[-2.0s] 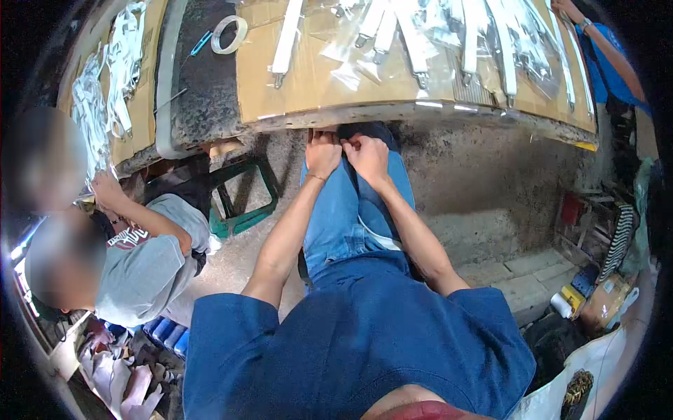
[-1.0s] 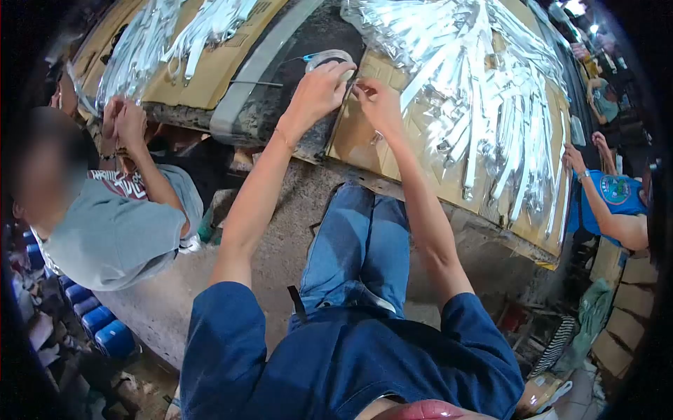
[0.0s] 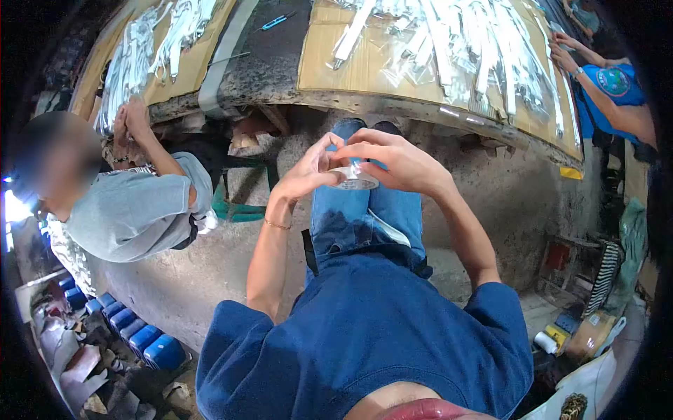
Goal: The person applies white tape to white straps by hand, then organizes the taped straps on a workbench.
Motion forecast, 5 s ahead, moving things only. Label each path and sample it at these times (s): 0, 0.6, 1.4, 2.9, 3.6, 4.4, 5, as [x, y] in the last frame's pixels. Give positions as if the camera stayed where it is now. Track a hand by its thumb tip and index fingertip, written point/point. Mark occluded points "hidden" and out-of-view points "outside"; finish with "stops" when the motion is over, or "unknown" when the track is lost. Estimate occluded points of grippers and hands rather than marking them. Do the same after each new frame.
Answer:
roll of clear tape: [352, 177] [380, 219] [352, 137] [359, 127] stops
left hand: [341, 179]/[343, 152] [379, 195]/[379, 188] [367, 144]/[351, 144] [361, 126]/[351, 125] [359, 126]/[355, 123] [361, 132]/[361, 131] [358, 129]/[354, 128]
right hand: [364, 167]/[342, 155] [383, 187]/[381, 184] [376, 136]/[380, 130] [377, 130]/[384, 126] stops

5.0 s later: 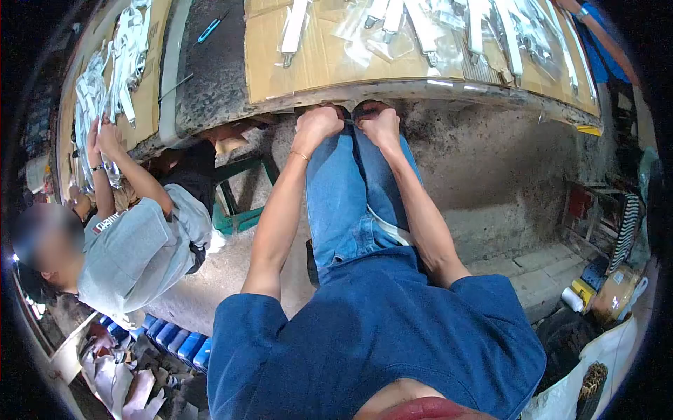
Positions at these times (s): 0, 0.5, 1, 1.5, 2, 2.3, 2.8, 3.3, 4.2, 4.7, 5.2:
roll of clear tape: [336, 113] hidden hidden hidden [211, 57] [227, 67] [227, 72] stops
white suspender straps in clear plastic sleeve: [294, 26] [294, 26] [294, 26] [294, 26] [294, 26] [294, 26] [294, 26] [294, 26] [285, 3] [279, 15] outside
left hand: [335, 124]/[332, 120] [325, 141]/[324, 139] [296, 134]/[298, 127] [224, 51]/[202, 72] [243, 53]/[231, 43] [243, 64]/[230, 45] [277, 120]/[254, 115] [258, 120]/[261, 112] [279, 37]/[287, 31] [275, 96]/[273, 83] [286, 41]/[288, 33]
right hand: [361, 119]/[363, 111] [364, 143]/[365, 130] [298, 126]/[300, 121] [250, 45]/[256, 37] [268, 21]/[272, 12] [298, 13]/[290, 2] [348, 77]/[348, 60] [359, 65]/[360, 52] [304, 3]/outside [301, 9]/outside [293, 11]/outside

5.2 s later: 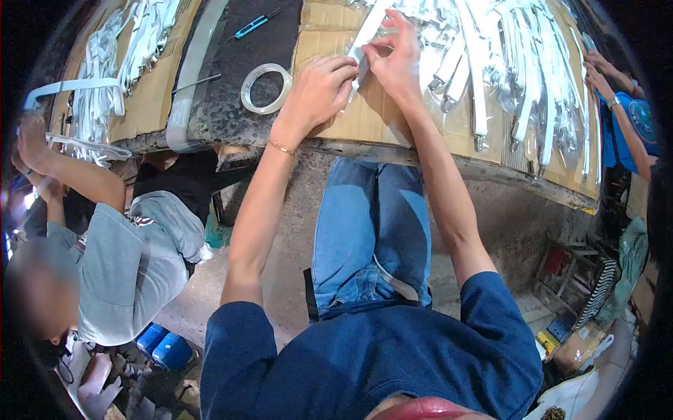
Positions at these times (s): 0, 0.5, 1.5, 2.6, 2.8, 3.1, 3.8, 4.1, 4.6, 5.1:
roll of clear tape: [266, 88] [266, 88] [266, 88] [261, 85] [234, 72] [300, 225] [359, 184] [360, 175] [363, 169] [364, 168]
white suspender straps in clear plastic sleeve: [368, 31] [368, 31] [364, 33] [352, 61] stops
left hand: [351, 80]/[354, 71] [351, 75]/[353, 71] [353, 75]/[356, 68] [288, 84]/[279, 83] [262, 72]/[252, 76] [339, 227]/[321, 229] [372, 190]/[367, 185] [371, 183]/[361, 177] [364, 176]/[359, 172] [366, 177]/[360, 169]
right hand: [365, 45]/[386, 12] [382, 25]/[385, 6] [370, 31]/[361, 8] [295, 63]/[286, 63] [285, 57]/[277, 57] [356, 225]/[359, 219] [390, 187]/[388, 186] [385, 177]/[383, 173] stops

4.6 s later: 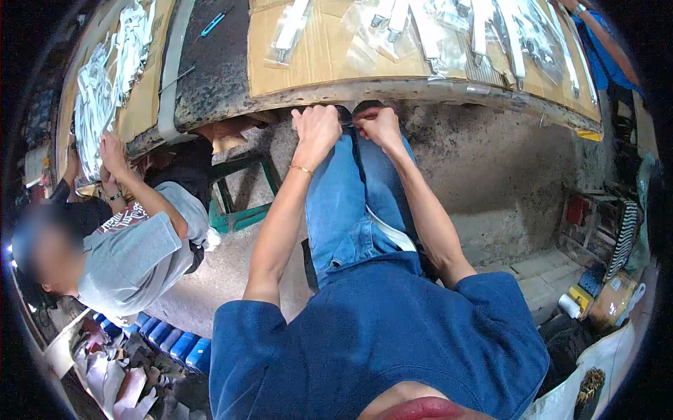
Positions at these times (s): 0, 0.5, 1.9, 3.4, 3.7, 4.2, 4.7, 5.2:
roll of clear tape: [330, 115] [331, 114] hidden hidden hidden [240, 25] stops
white suspender straps in clear plastic sleeve: [292, 24] [292, 24] [292, 24] [292, 24] [292, 24] [292, 24] [292, 24] [417, 16]
left hand: [334, 123]/[329, 121] [337, 123]/[330, 118] [309, 143]/[307, 144] [252, 35]/[245, 31] [262, 28]/[258, 19] [433, 130]/[412, 112] [440, 137]/[431, 115] [445, 26]/[445, 23]
right hand: [358, 120]/[356, 120] [358, 120]/[360, 118] [367, 131]/[369, 125] [263, 12]/outside outside [484, 131]/[484, 124] [490, 120]/[489, 113] [513, 95]/[512, 86]

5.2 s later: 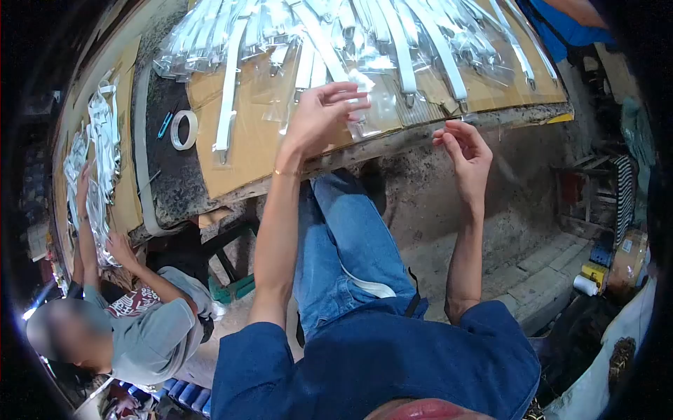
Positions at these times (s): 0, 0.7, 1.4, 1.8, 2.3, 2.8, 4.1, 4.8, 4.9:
white suspender straps in clear plastic sleeve: [339, 71] [337, 70] [340, 74] [341, 75] [343, 78] [345, 85] [348, 88] stops
left hand: [351, 90]/[357, 79] [346, 84]/[331, 75] [339, 102]/[341, 92] [339, 103]/[339, 89] [345, 109]/[336, 88] stops
right hand: [446, 135]/[445, 122] [353, 67]/[355, 41] [350, 71]/[353, 46] [345, 79]/[351, 50] [357, 63]/[355, 49] [340, 69]/[324, 65] [337, 73]/[320, 71] [341, 76]/[328, 71] [345, 83]/[333, 75]

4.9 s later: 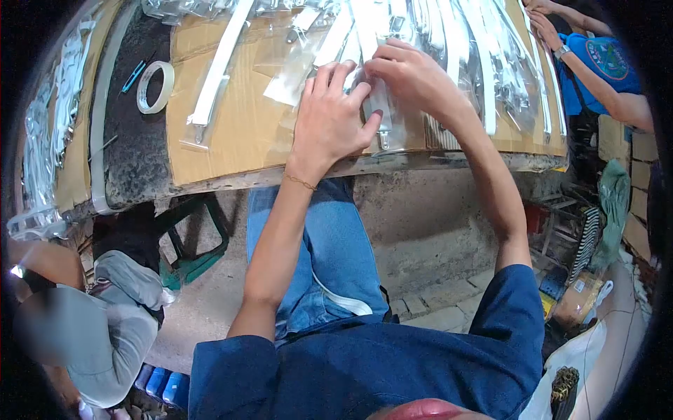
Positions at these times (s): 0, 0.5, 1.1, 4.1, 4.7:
white suspender straps in clear plastic sleeve: [375, 86] [365, 32] outside hidden outside
left hand: [374, 114]/[367, 87] [374, 107]/[370, 82] [364, 104]/[360, 80] outside/[134, 1] outside
right hand: [382, 80]/[371, 66] [398, 100]/[378, 76] outside unknown

